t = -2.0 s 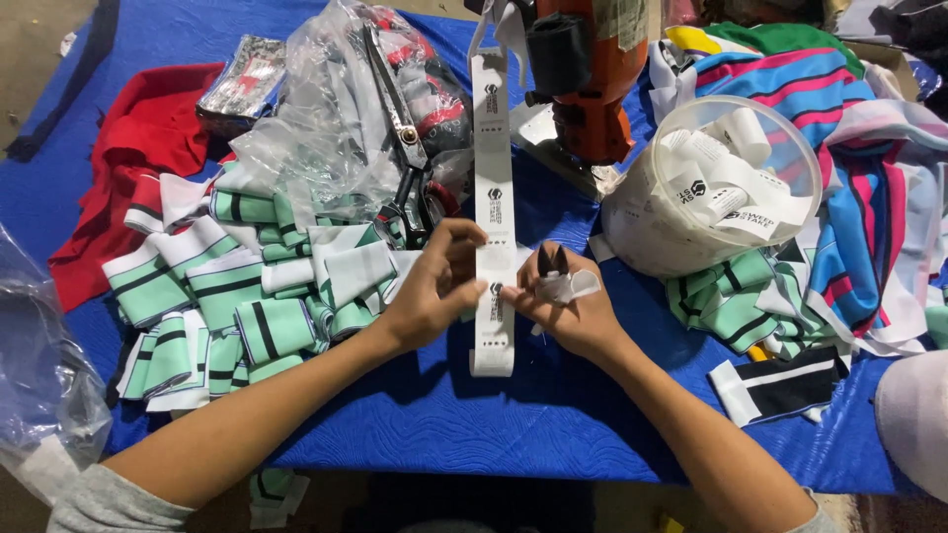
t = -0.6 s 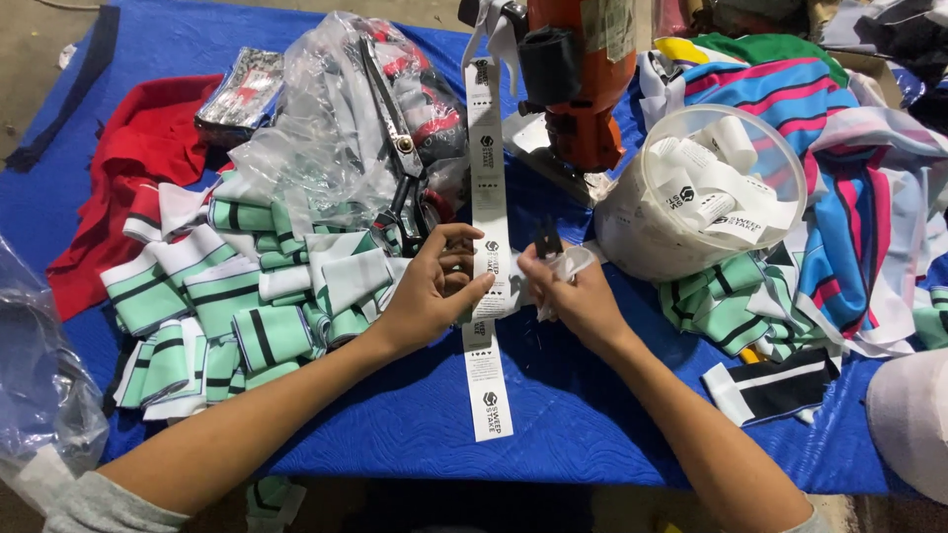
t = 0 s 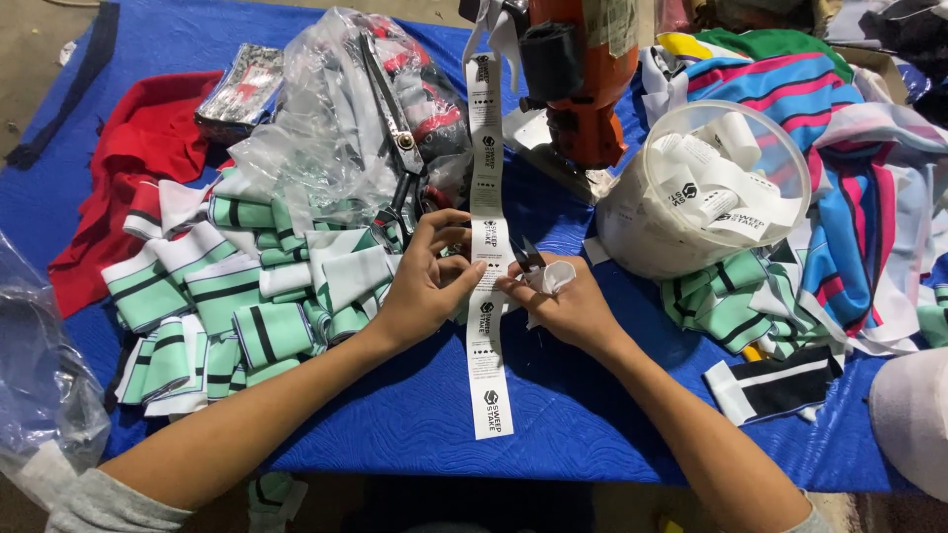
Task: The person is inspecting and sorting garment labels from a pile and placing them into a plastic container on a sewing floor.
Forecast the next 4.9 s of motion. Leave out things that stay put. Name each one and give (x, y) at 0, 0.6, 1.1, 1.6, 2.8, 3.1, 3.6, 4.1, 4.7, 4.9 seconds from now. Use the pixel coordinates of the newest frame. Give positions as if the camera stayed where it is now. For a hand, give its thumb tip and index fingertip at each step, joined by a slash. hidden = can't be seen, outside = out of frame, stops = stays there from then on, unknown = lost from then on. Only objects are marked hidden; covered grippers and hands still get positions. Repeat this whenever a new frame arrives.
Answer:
long white printed label ribbon: (487, 244) (479, 233) (491, 220) (492, 216) (491, 230) stops
thread snips wrapped in white cloth: (541, 269) (536, 283) (563, 243) (555, 278) (546, 307) stops
left hand: (484, 266)/(471, 214) (464, 238)/(455, 188) (490, 276)/(501, 249) (498, 281)/(510, 249) (507, 317)/(529, 280) stops
right hand: (501, 285)/(503, 279) (497, 297)/(501, 292) (545, 236)/(522, 247) (551, 264)/(527, 274) (528, 300)/(555, 339) (525, 300)/(554, 340) stops

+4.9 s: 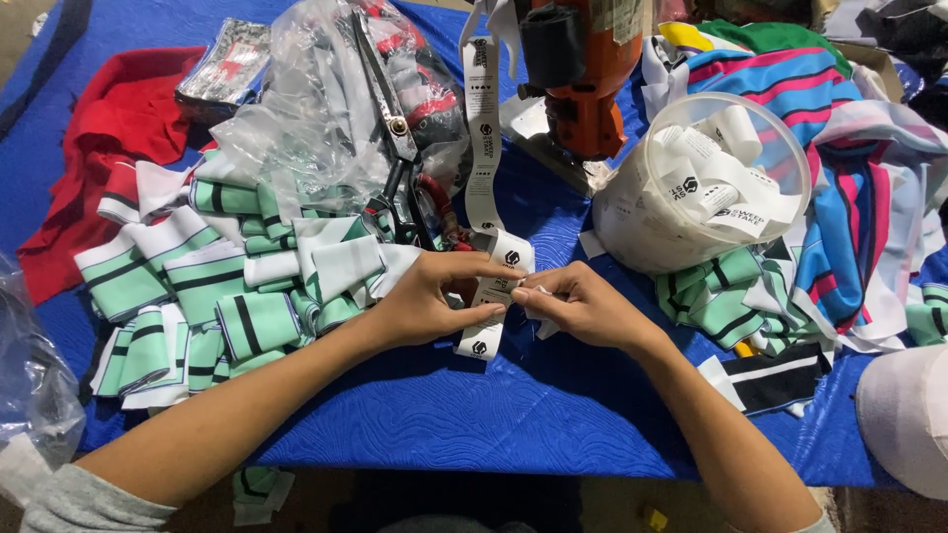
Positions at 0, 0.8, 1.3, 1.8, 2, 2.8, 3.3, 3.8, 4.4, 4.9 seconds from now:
long white printed label ribbon: (486, 222) (485, 224) (484, 224) (485, 225) (486, 225) (482, 194) (481, 179) (487, 195) (493, 207) (492, 198)
thread snips wrapped in white cloth: (538, 302) (534, 302) (530, 303) (529, 302) (530, 302) (552, 256) stops
short white printed label piece: hidden hidden hidden hidden hidden (484, 292) (584, 265) (701, 196) stops
left hand: (507, 310)/(528, 273) (506, 312)/(527, 272) (505, 311)/(526, 271) (506, 314)/(526, 272) (506, 313)/(527, 270) (498, 275)/(496, 226) (483, 258)/(499, 239) (512, 331)/(532, 272) (514, 374)/(535, 358) (515, 353)/(537, 331)
right hand: (513, 294)/(543, 331) (507, 294)/(551, 329) (506, 293)/(550, 328) (503, 296)/(545, 332) (505, 295)/(547, 330) (485, 310)/(502, 297) (576, 242)/(571, 240) (708, 205)/(691, 197) (659, 206)/(680, 213) (691, 204)/(690, 194)

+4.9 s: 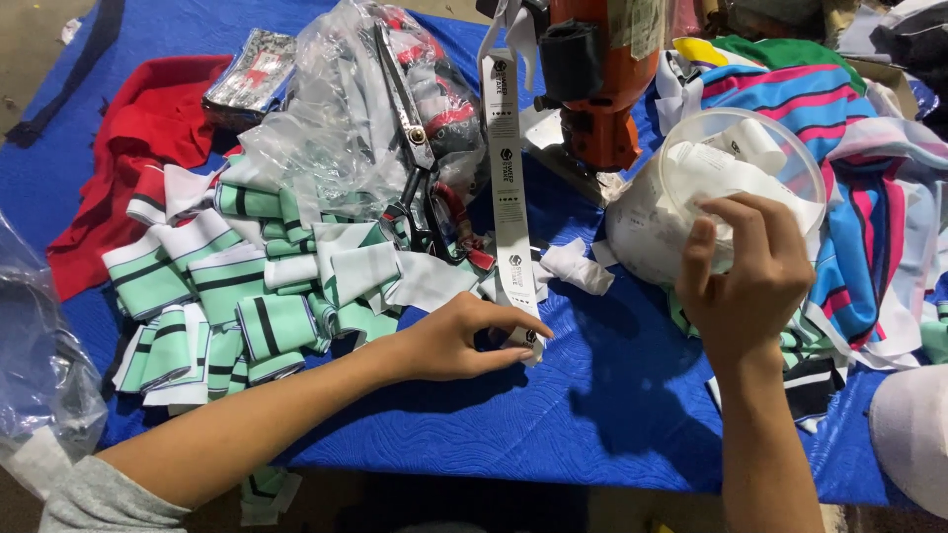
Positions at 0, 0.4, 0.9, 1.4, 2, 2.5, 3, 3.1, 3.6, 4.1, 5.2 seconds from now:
long white printed label ribbon: (510, 207) (509, 201) (507, 199) (499, 219) (504, 232) (520, 249) (508, 256) (507, 256) (501, 252) (499, 252) (520, 256)
thread snips wrapped in white cloth: (570, 266) (570, 266) (570, 266) (570, 266) (570, 266) (570, 266) (570, 266) (570, 266) (562, 259) (576, 266) (560, 309)
left hand: (530, 360)/(552, 339) (528, 318)/(539, 256) (515, 294)/(524, 240) (501, 268)/(501, 229) (498, 272)/(498, 233) (532, 335)/(528, 266) (509, 284)/(503, 250) (508, 290)/(504, 260) (513, 286)/(520, 252) (505, 276)/(513, 232) (511, 310)/(532, 273)
right hand: (709, 218)/(707, 208) (591, 279)/(583, 285) (517, 304)/(525, 328) (512, 374)/(522, 384) (497, 381)/(529, 398) (523, 312)/(540, 342) (517, 324)/(531, 349) (518, 315)/(526, 338) (552, 269)/(538, 241) (568, 258)/(561, 253) (537, 297)/(519, 305)

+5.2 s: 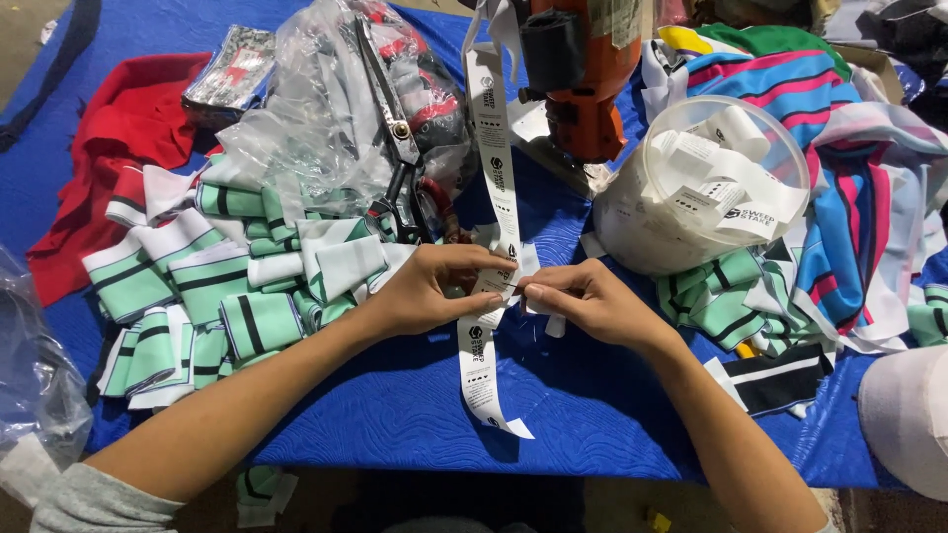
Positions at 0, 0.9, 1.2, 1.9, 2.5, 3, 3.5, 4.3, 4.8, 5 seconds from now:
long white printed label ribbon: (505, 249) (507, 249) (506, 250) (508, 248) (509, 249) (508, 248) (508, 249) (509, 250) (484, 232) (481, 224)
thread snips wrapped in white cloth: (544, 301) (541, 301) (541, 301) (538, 300) (536, 300) (533, 301) (531, 300) (530, 300) (544, 252) (556, 247)
left hand: (497, 303)/(517, 266) (498, 304)/(517, 265) (498, 304)/(517, 265) (501, 304)/(521, 264) (500, 305)/(520, 266) (502, 305)/(520, 266) (501, 305)/(519, 266) (502, 307)/(522, 264) (491, 268)/(496, 219) (489, 267)/(491, 217)
right hand: (523, 289)/(506, 298) (522, 292)/(505, 298) (523, 291)/(506, 300) (520, 290)/(510, 311) (516, 287)/(522, 321) (514, 286)/(509, 313) (514, 285)/(503, 306) (507, 287)/(517, 323) (536, 247)/(535, 224) (497, 303)/(512, 282)

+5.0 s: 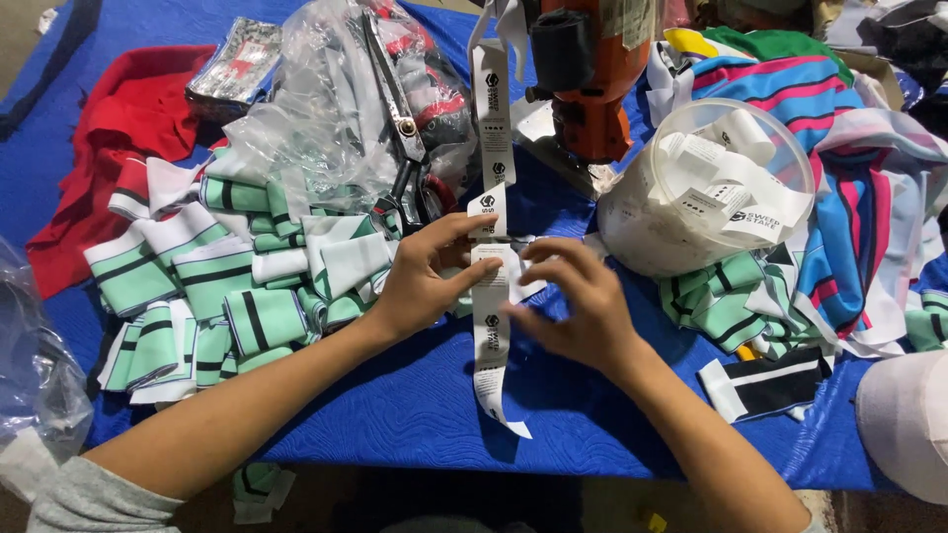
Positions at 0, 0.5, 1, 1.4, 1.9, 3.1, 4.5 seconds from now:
long white printed label ribbon: (487, 222) (497, 169) stops
short white printed label piece: hidden (516, 318) (498, 306) (487, 295) (515, 276) (530, 253) (507, 282)
left hand: (495, 266)/(498, 215) (513, 299)/(521, 246) (502, 289)/(507, 286) (498, 274)/(505, 273) (511, 289)/(507, 295) (506, 271)/(507, 264) (499, 284)/(499, 280)
right hand: (503, 302)/(519, 281) (542, 251)/(540, 251) (524, 273)/(527, 266) (522, 269)/(520, 255) (556, 246)/(540, 251) (587, 233)/(549, 239) (517, 296)/(515, 277)

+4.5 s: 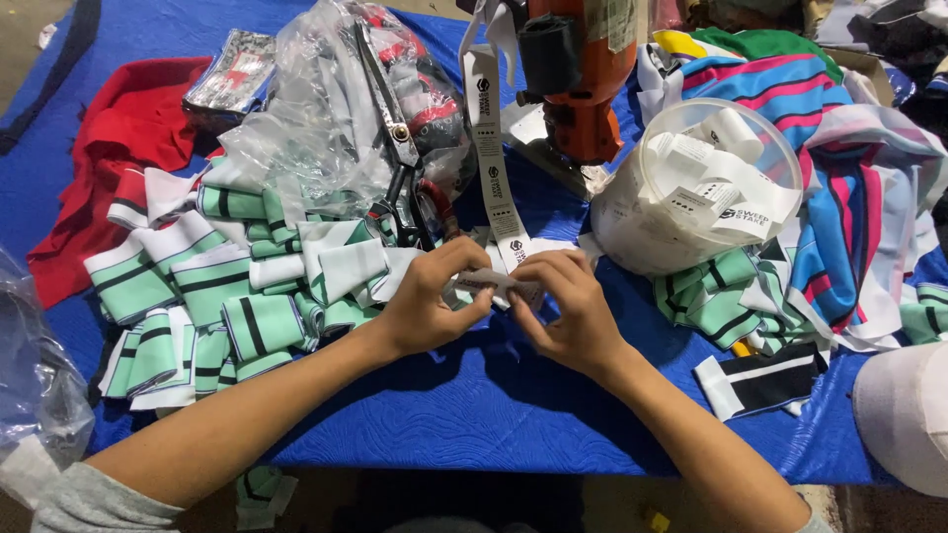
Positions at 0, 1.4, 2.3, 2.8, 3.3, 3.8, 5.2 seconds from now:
long white printed label ribbon: (493, 170) (496, 201) (494, 204) (498, 178) (477, 223) (475, 238) (481, 218)
thread snips wrapped in white cloth: (557, 249) (557, 249) (557, 249) (557, 249) (557, 249) (541, 254) (580, 252)
short white printed label piece: (501, 283) (741, 154) (734, 173) stops
left hand: (492, 285)/(493, 281) (517, 337)/(514, 337) (516, 385)/(504, 357) (477, 262)/(484, 280) (482, 257)/(493, 256) (474, 252)/(468, 211) (483, 260)/(470, 241)
right hand: (512, 296)/(509, 277) (644, 161)/(663, 219) (506, 291)/(510, 275) (527, 276)/(526, 278) (462, 399)/(486, 396) (541, 266)/(537, 232) (552, 264)/(576, 230)

